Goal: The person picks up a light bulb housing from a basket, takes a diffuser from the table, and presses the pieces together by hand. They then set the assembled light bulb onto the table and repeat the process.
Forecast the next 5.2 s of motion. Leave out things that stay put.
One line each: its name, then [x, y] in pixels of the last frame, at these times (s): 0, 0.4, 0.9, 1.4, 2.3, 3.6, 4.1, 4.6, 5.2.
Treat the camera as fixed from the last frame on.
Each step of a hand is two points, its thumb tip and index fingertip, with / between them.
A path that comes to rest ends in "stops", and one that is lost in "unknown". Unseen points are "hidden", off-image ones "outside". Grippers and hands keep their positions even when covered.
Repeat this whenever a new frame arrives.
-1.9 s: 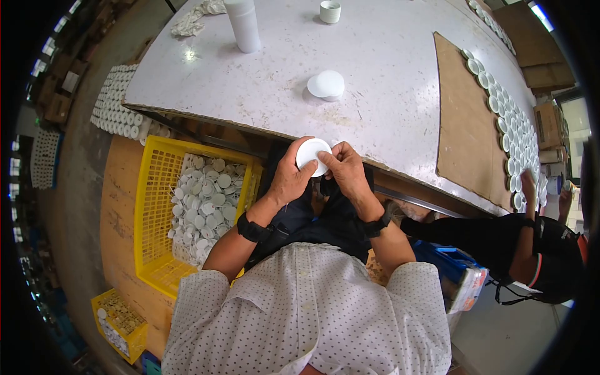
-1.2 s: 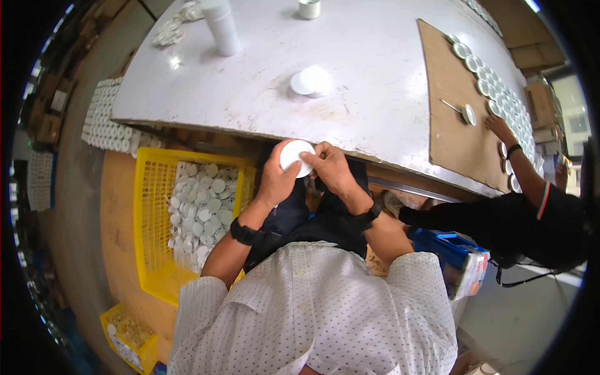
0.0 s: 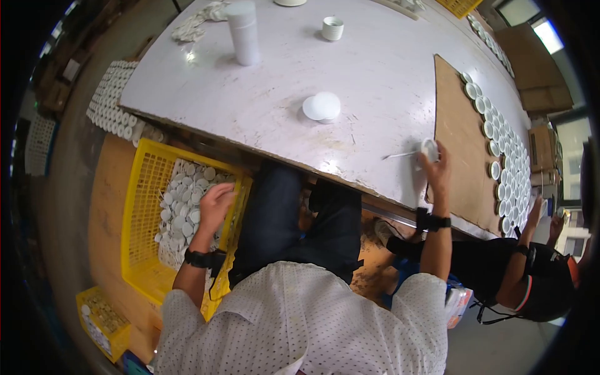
white bulb housing with wire: [429, 151] [288, 188] [259, 195] [263, 196] [316, 185] [251, 188] [191, 222] hidden hidden
white diffuser disc: [326, 104] [326, 104] [330, 104] [343, 109] [316, 182] [257, 184] [195, 220] hidden hidden
left hand: [231, 197]/[228, 186] [305, 202]/[296, 163] [283, 207]/[270, 177] [285, 208]/[272, 178] [319, 200]/[314, 164] [254, 176]/[255, 170] [189, 216]/[189, 212] [185, 215]/[188, 216] [281, 180]/[278, 173]
right hand: [420, 155]/[437, 142] [300, 199]/[307, 163] [321, 106]/[340, 97] [351, 105]/[351, 109] [325, 176]/[326, 174] [340, 169]/[343, 171] [375, 163]/[374, 169] [370, 163]/[370, 168] [371, 166]/[371, 171]

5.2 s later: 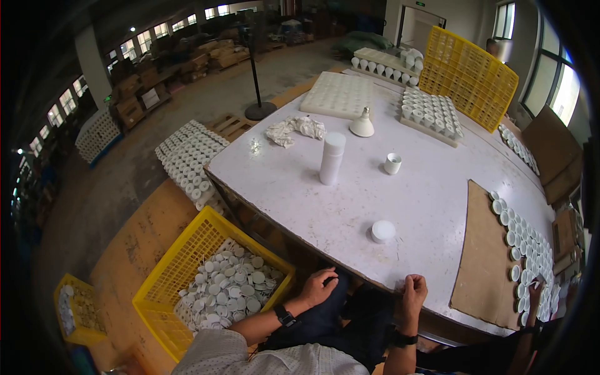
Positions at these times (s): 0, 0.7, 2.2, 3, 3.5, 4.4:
white bulb housing with wire: hidden [502, 270] [356, 290] [334, 293] [342, 295] [373, 282]
white diffuser disc: [383, 230] [383, 230] [383, 230] [388, 229] [396, 243] [360, 280]
left hand: [336, 280]/[334, 274] [338, 288]/[340, 283] [360, 304]/[358, 274] [338, 308]/[335, 284] [343, 308]/[341, 285] [365, 289]/[361, 265]
right hand: [409, 276]/[408, 280] [439, 272]/[443, 272] [347, 301]/[364, 273] [389, 228]/[396, 229] [406, 242]/[403, 248] [367, 278]/[366, 274]

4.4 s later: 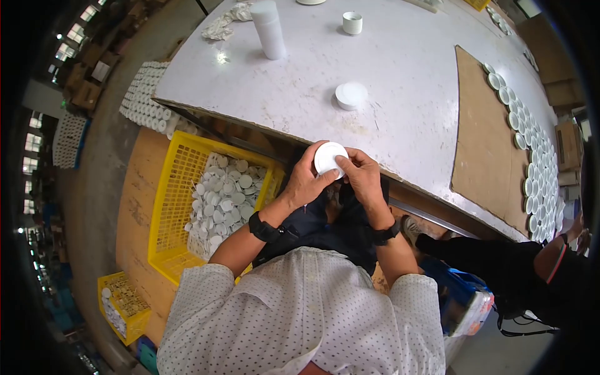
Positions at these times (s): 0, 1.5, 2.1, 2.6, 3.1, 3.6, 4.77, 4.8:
white bulb housing with wire: [331, 160] [269, 169] [211, 216] hidden hidden hidden hidden hidden
white bulb housing with wire: hidden hidden [500, 151] [497, 151] [465, 145] [316, 174] [319, 164] [321, 163]
white diffuser disc: [331, 160] [282, 168] [215, 216] hidden hidden hidden hidden hidden
white diffuser disc: [352, 93] [352, 93] [352, 93] [352, 93] [352, 93] [352, 93] [379, 105] [380, 107]
left hand: [337, 171]/[327, 142] [281, 171]/[278, 156] [211, 210]/[210, 208] [227, 207]/[225, 201] [300, 178]/[301, 160] [327, 192]/[316, 157] [324, 183]/[316, 149] [326, 182]/[318, 148]
right hand: [339, 156]/[339, 152] [329, 164]/[329, 161] [449, 147]/[453, 148] [491, 148]/[502, 157] [451, 151]/[469, 136] [330, 174]/[338, 140] [388, 110]/[384, 114] [389, 112]/[384, 114]

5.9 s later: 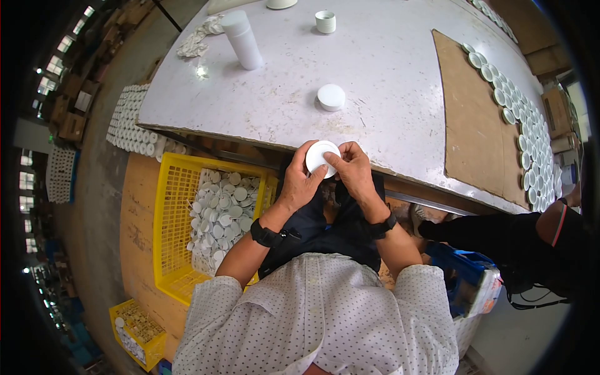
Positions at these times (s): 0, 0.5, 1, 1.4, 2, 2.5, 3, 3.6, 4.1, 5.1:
white bulb housing with wire: [322, 159] [315, 162] [304, 163] [257, 168] hidden hidden hidden hidden hidden hidden
white bulb housing with wire: hidden hidden hidden [501, 128] [495, 127] [466, 121] [279, 186] [278, 195] [278, 196] [298, 170]
white diffuser disc: [323, 159] [315, 162] [307, 164] [255, 170] hidden hidden hidden hidden hidden hidden
white diffuser disc: [331, 95] [331, 95] [331, 95] [331, 95] [331, 95] [331, 95] [331, 95] [336, 96] [338, 95] [343, 121]
left hand: [326, 167]/[316, 142] [316, 167]/[309, 146] [304, 159]/[303, 148] [246, 162]/[248, 156] [197, 234]/[191, 227] [277, 185]/[274, 172] [318, 190]/[302, 157] [311, 201]/[297, 174] [311, 200]/[297, 173] [317, 182]/[306, 153]
right hand: [326, 153]/[334, 153] [319, 156]/[332, 162] [316, 157]/[324, 164] [372, 135]/[375, 135] [489, 125]/[497, 132] [454, 131]/[470, 119] [318, 174]/[322, 143] [340, 91]/[348, 93] [346, 92]/[350, 93] [351, 122]/[349, 121]

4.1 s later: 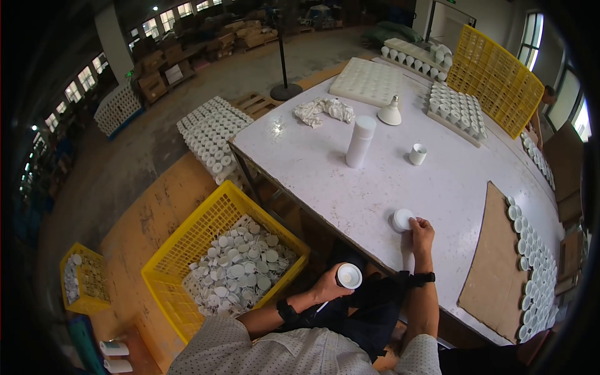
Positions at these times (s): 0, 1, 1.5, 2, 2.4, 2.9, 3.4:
white bulb housing with wire: [349, 276] [382, 263] [387, 263] [385, 265] stops
white diffuser disc: [405, 218] [405, 241] [373, 265] [370, 264] [370, 265] stops
left hand: [352, 290]/[351, 265] [368, 278]/[369, 253] [370, 277]/[376, 253] [369, 265]/[373, 253] [371, 264]/[374, 254] [369, 262]/[372, 253] [369, 267]/[373, 255]
right hand: [412, 218]/[413, 220] [410, 243]/[408, 242] [381, 280]/[381, 267] [376, 281]/[375, 268] [371, 282]/[375, 269] [373, 282]/[374, 271] [378, 268]/[380, 268]

